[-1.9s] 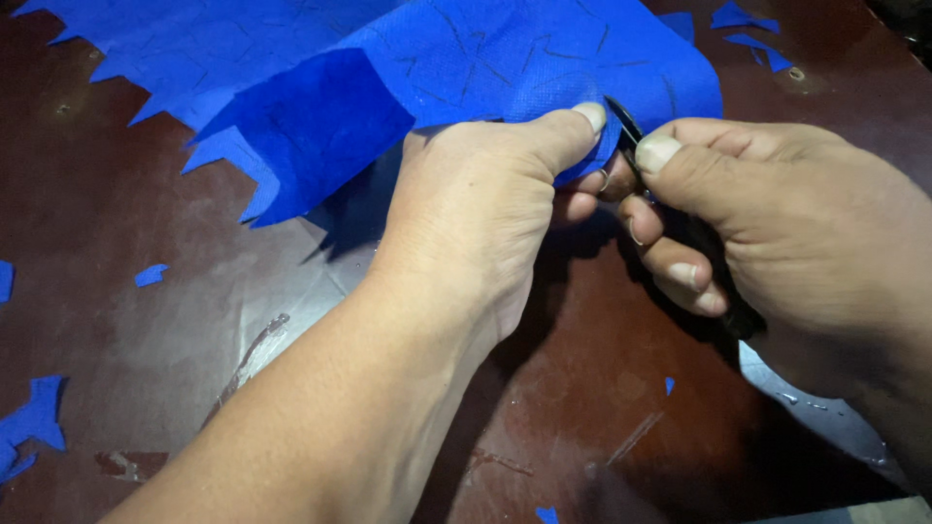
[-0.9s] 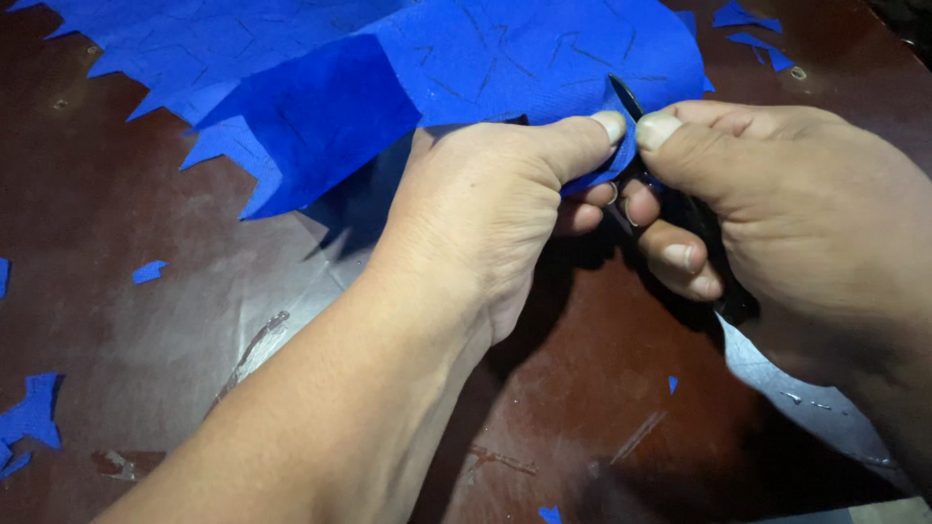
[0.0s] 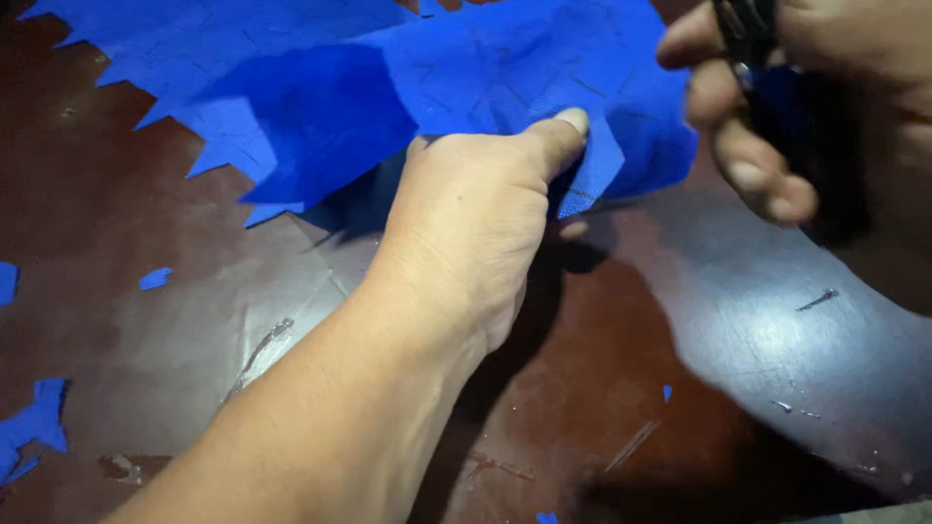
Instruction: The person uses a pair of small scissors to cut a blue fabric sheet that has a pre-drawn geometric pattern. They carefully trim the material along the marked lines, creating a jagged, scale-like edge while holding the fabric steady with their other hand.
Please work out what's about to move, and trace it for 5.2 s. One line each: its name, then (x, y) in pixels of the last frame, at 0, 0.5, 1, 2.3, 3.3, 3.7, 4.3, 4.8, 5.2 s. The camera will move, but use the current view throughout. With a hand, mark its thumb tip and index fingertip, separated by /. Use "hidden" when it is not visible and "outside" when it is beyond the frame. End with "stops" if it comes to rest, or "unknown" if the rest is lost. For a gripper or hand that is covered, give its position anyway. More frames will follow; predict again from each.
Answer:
small black scissors: (779, 95) (666, 84) (690, 126) (579, 141) (564, 126) (593, 94) (641, 83) (592, 134) (618, 128)
large blue patterned fabric sheet: (400, 80) (368, 77) (375, 84) (280, 110) (250, 99) (231, 92) (272, 94) (306, 67) (308, 57)
left hand: (587, 112)/(567, 138) (559, 120)/(534, 110) (493, 96)/(469, 125) (455, 157)/(431, 163) (433, 149)/(441, 138) (402, 139)/(409, 141) (381, 112)/(351, 126) (410, 97)/(403, 111) (404, 79)/(395, 100)
right hand: (771, 3)/(673, 49) (586, 113)/(609, 72) (668, 46)/(651, 88) (521, 99)/(517, 165) (512, 93)/(514, 161) (519, 10)/(549, 66) (578, 46)/(565, 65) (525, 86)/(563, 92) outside/(579, 79)

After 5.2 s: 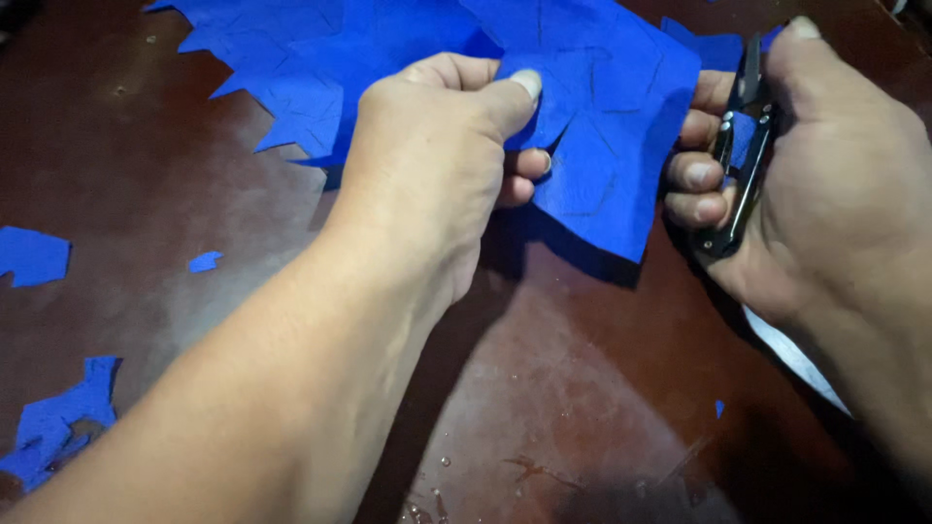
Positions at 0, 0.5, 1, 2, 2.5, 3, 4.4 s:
small black scissors: (740, 148) (741, 143) (672, 169) (674, 182) (654, 143) (661, 148) (638, 124)
large blue patterned fabric sheet: (444, 41) (404, 33) (399, 26) (401, 11) outside outside (389, 7)
left hand: (535, 74)/(524, 94) (525, 88)/(525, 106) (518, 76)/(523, 99) (524, 79)/(520, 87) (526, 53)/(516, 43) (527, 59)/(522, 52) (511, 54)/(501, 50)
right hand: (790, 18)/(706, 95) (755, 66)/(731, 75) (652, 106)/(596, 162) (650, 118)/(590, 192) (634, 79)/(583, 139) (642, 83)/(586, 137) (618, 68)/(577, 133)

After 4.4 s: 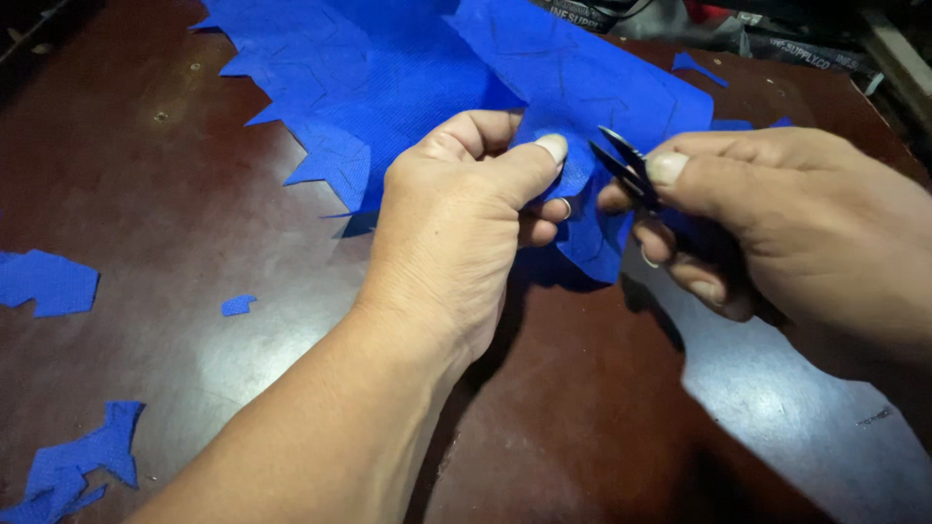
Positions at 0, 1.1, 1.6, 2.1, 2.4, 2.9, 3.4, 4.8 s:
small black scissors: (673, 214) (674, 224) (669, 228) (661, 220) (672, 226) (670, 218) (683, 204) (666, 188)
left hand: (563, 141)/(551, 133) (574, 140)/(551, 149) (580, 154)/(517, 168) (574, 165)/(544, 175) (567, 151)/(539, 180) (579, 179)/(575, 186) (576, 131)/(554, 160) (564, 138)/(564, 136)
right hand: (659, 162)/(612, 213) (652, 174)/(602, 227) (644, 178)/(594, 236) (642, 176)/(599, 236) (645, 178)/(605, 238) (648, 175)/(656, 249) (656, 152)/(611, 203) (645, 161)/(636, 218)

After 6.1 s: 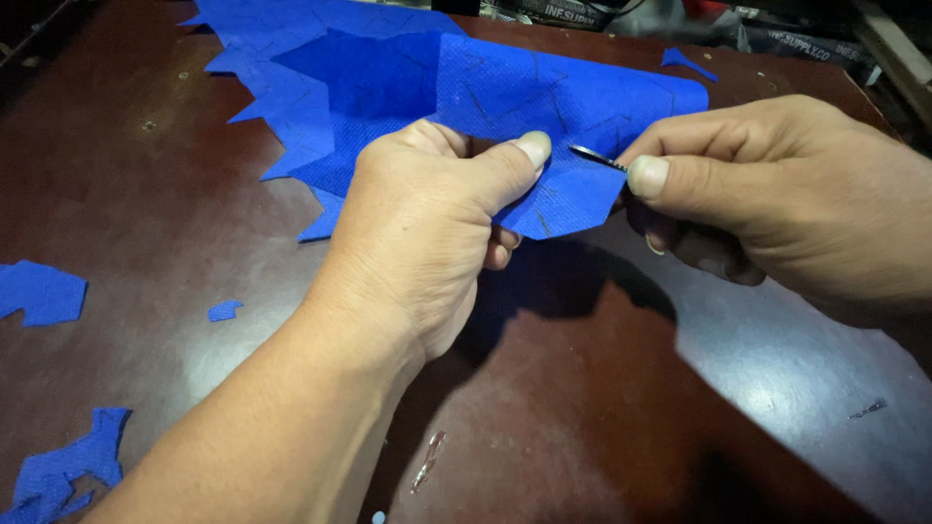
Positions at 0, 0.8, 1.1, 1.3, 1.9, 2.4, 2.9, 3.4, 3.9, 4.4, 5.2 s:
small black scissors: (641, 180) (680, 259) (686, 246) (698, 216) (708, 187) (674, 128) (653, 128) (647, 143) (651, 154) (650, 147) (637, 152)
large blue patterned fabric sheet: (437, 90) (429, 84) (429, 90) (419, 95) (415, 94) (415, 94) (412, 103) (423, 106) stops
left hand: (549, 137)/(519, 160) (557, 139)/(536, 117) (566, 158)/(535, 122) (561, 170)/(537, 136) (554, 162)/(531, 142) (534, 140)/(531, 140) (552, 142)/(549, 162) (559, 162)/(554, 182) (548, 162)/(555, 175) (541, 163)/(545, 174) (546, 151)/(538, 158)
right hand: (627, 169)/(621, 219) (675, 200)/(623, 224) (693, 173)/(624, 193) (703, 142)/(636, 161) (684, 107)/(631, 140) (639, 92)/(623, 154) (618, 110)/(602, 169) (611, 123)/(606, 180) (620, 133)/(594, 182) (618, 121)/(618, 181) (602, 123)/(616, 192)

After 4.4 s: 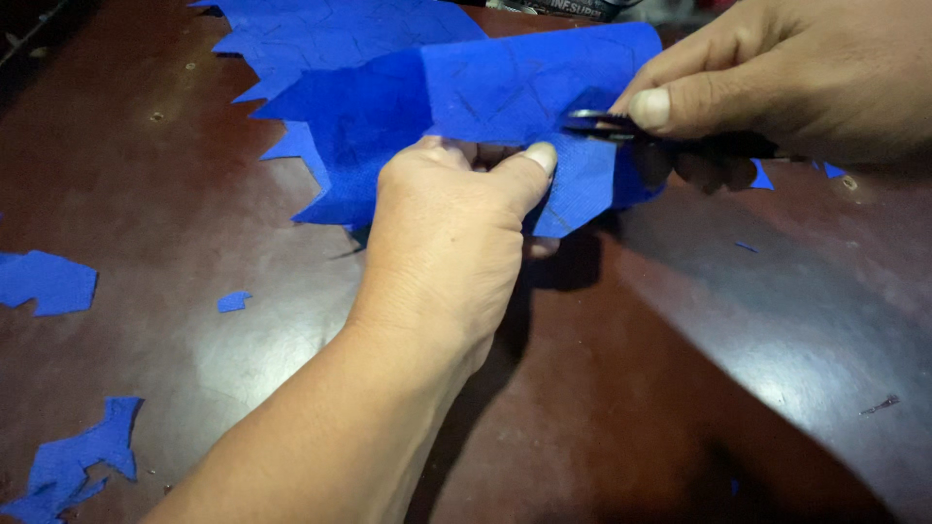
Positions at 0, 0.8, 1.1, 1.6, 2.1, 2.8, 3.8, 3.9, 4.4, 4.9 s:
small black scissors: (663, 138) (650, 143) (624, 140) (613, 137) (632, 129) (639, 126) (640, 133) (634, 134) (641, 150) (648, 171)
left hand: (553, 153)/(558, 165) (558, 141)/(550, 148) (576, 152)/(559, 167) (575, 155)/(565, 160) (563, 145)/(555, 140) (566, 153)/(557, 149) (567, 165)/(556, 164) (568, 170)/(539, 177) (574, 179)/(562, 194) (619, 143)/(605, 129)
right hand: (631, 111)/(630, 172) (615, 113)/(628, 184) (611, 129)/(593, 175) (605, 130)/(594, 172) (620, 115)/(603, 153) (621, 106)/(626, 170) (617, 115)/(628, 182) (618, 119)/(614, 178) (612, 141)/(609, 204) (609, 208)/(612, 229)

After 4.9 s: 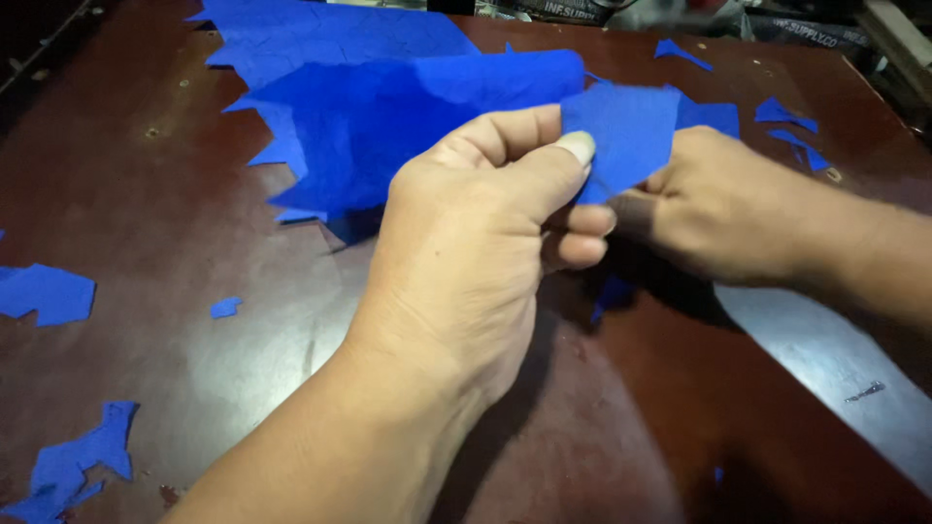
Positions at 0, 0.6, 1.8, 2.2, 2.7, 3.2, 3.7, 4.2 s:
small black scissors: (624, 169) (635, 191) (649, 136) (638, 146) (660, 135) (672, 165) (635, 241) (614, 245)
small blue fabric cutout: (623, 134) (525, 126) (570, 139) (571, 187) (573, 129) (539, 124) (546, 116) (548, 113)
left hand: (585, 143)/(574, 130) (527, 159)/(509, 143) (525, 162)/(526, 122) (539, 166)/(546, 175) (542, 124)/(525, 139) (525, 127)/(505, 117) (535, 126)/(513, 123) (540, 121)/(518, 128)
right hand: (587, 206)/(593, 227) (621, 238)/(590, 224) (594, 159)/(605, 137) (581, 172)/(577, 158) (599, 129)/(618, 148) (686, 116)/(627, 112) (625, 193)/(571, 190) (597, 187)/(560, 199)

